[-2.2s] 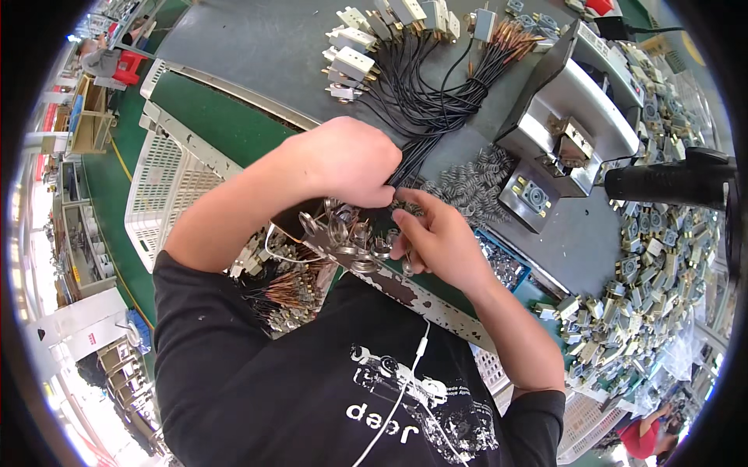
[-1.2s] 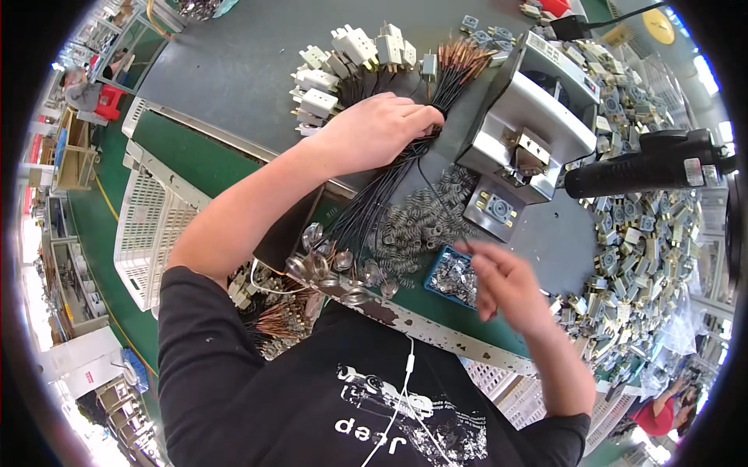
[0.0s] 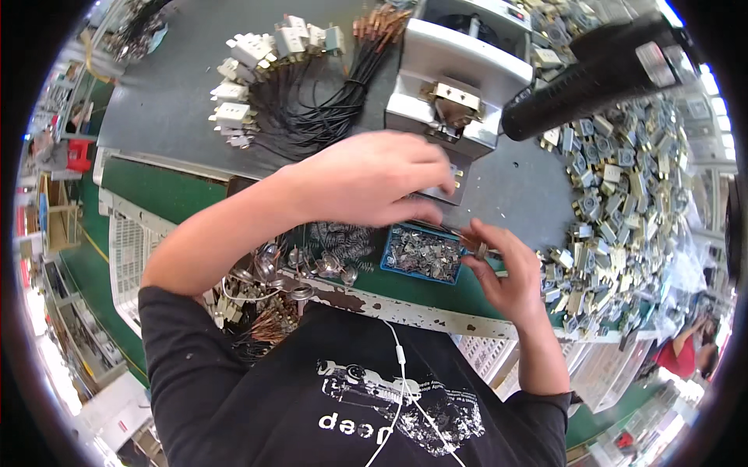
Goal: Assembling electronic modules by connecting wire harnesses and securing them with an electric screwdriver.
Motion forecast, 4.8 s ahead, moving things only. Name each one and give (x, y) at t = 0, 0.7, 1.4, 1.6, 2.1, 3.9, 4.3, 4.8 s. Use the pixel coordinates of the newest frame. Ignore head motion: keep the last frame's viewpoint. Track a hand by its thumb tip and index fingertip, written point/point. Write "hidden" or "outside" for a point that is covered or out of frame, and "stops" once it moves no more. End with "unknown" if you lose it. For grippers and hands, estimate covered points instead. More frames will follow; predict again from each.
black electric screwdriver: (596, 79) (596, 79) (596, 79) (596, 79) (596, 79) (577, 86) (569, 75) (576, 103)
black wire with round metal cap: (439, 228) (448, 204) (435, 215) (437, 212) (436, 222) hidden (439, 172) (442, 175)
left hand: (429, 211)/(440, 186) (415, 215)/(421, 202) (414, 220)/(397, 200) (419, 224)/(401, 201) (413, 226)/(414, 206) unknown
right hand: (467, 257)/(469, 227) (485, 196)/(476, 166) (444, 222)/(440, 192) (443, 223)/(435, 197) (459, 226)/(453, 197) (548, 20)/(654, 18) (532, 16)/outside (536, 46)/(646, 19)

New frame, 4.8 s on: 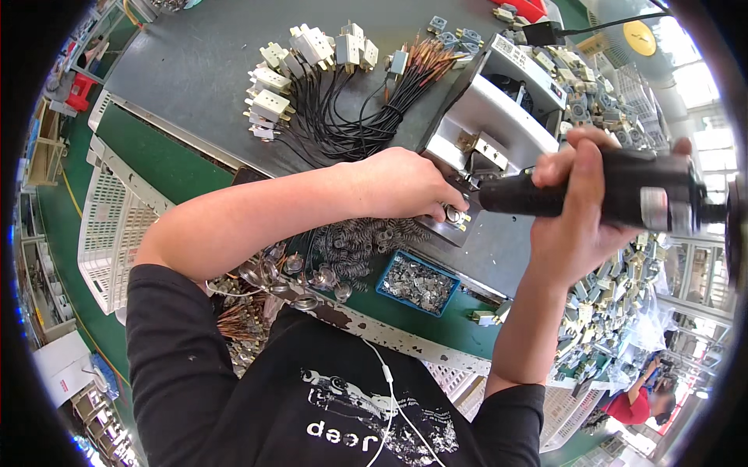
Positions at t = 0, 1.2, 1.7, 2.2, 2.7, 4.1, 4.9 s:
black electric screwdriver: (596, 190) (577, 223) (574, 217) (568, 208) (596, 252) (598, 219) (568, 190)
left hand: (436, 220)/(458, 208) (438, 219)/(459, 205) (439, 218)/(458, 205) (435, 217)/(453, 204) (412, 293)/(412, 290) (431, 215)/(430, 208) (427, 216)/(431, 210)
right hand: (587, 144)/(671, 138) (570, 187)/(658, 175) (557, 180)/(646, 167) (549, 166)/(636, 145) (650, 234)/(641, 191) (599, 175)/(679, 161) (535, 148)/(634, 142)

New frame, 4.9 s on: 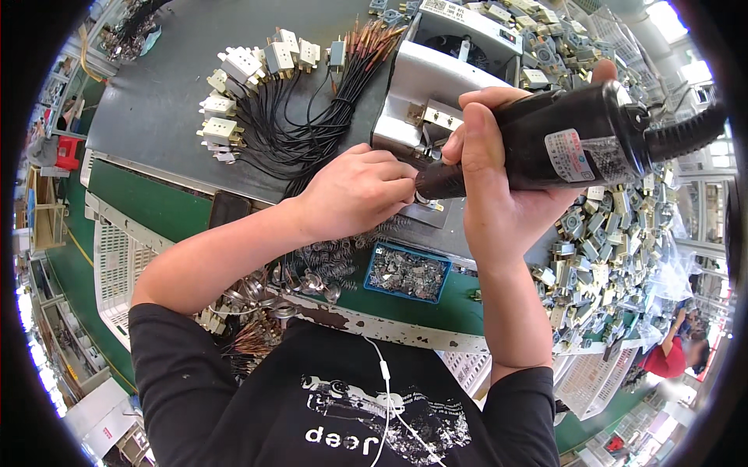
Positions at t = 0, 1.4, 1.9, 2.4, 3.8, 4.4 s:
black electric screwdriver: (538, 142) (549, 208) (604, 106) (553, 84) stops
grey module with brass terminals: (428, 201) (432, 200) (420, 191) hidden (211, 128) (211, 128)
grey module with brass terminals: hidden hidden hidden (544, 152) (432, 200) (438, 204)
left hand: (400, 203)/(401, 196) (411, 210)/(428, 185) (387, 195)/(413, 178) (279, 133)/(283, 115) (352, 169)/(360, 154) (355, 172)/(366, 161)
right hand: (466, 101)/(600, 66) (618, 162)/(645, 102) (612, 115)/(655, 110) (545, 167)/(547, 138) (442, 225)/(444, 194) (442, 218)/(446, 194)

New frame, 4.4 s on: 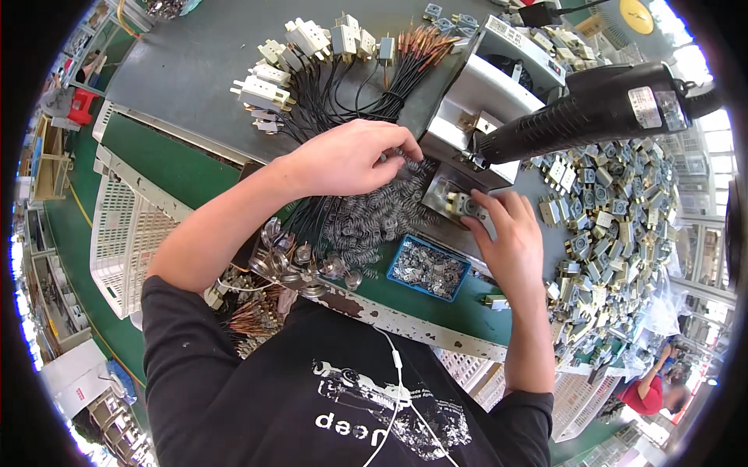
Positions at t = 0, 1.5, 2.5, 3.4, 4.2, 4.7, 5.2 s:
grey module with brass terminals: (469, 207) hidden (454, 195) stops
small coil spring: (409, 161) (424, 169) (417, 170) (415, 162) (419, 158) (422, 158) (415, 156)
left hand: (399, 163)/(410, 155) (417, 177)/(424, 162) (407, 178)/(418, 163) (408, 169)/(415, 153) (415, 170)/(424, 149) (415, 169)/(415, 152) (401, 166)/(403, 151)
right hand: (469, 220)/(476, 198) (434, 185)/(439, 170) (422, 184)/(435, 140) (422, 179)/(433, 153) (430, 172)/(435, 165) (426, 173)/(433, 152) (437, 173)/(445, 162)

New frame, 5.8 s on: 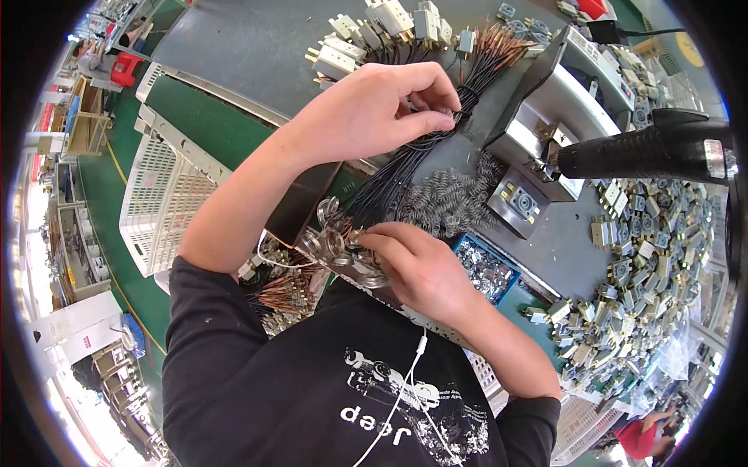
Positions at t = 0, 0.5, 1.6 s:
black wire with round metal cap: (372, 216) (422, 184) (471, 237)
small coil spring: (452, 114) (439, 135) (520, 195)
left hand: (444, 125)/(445, 111) (429, 144)/(438, 136) (507, 196)/(516, 187)
right hand: (383, 261)/(367, 237) (416, 240)/(415, 205) (491, 272)/(466, 264)

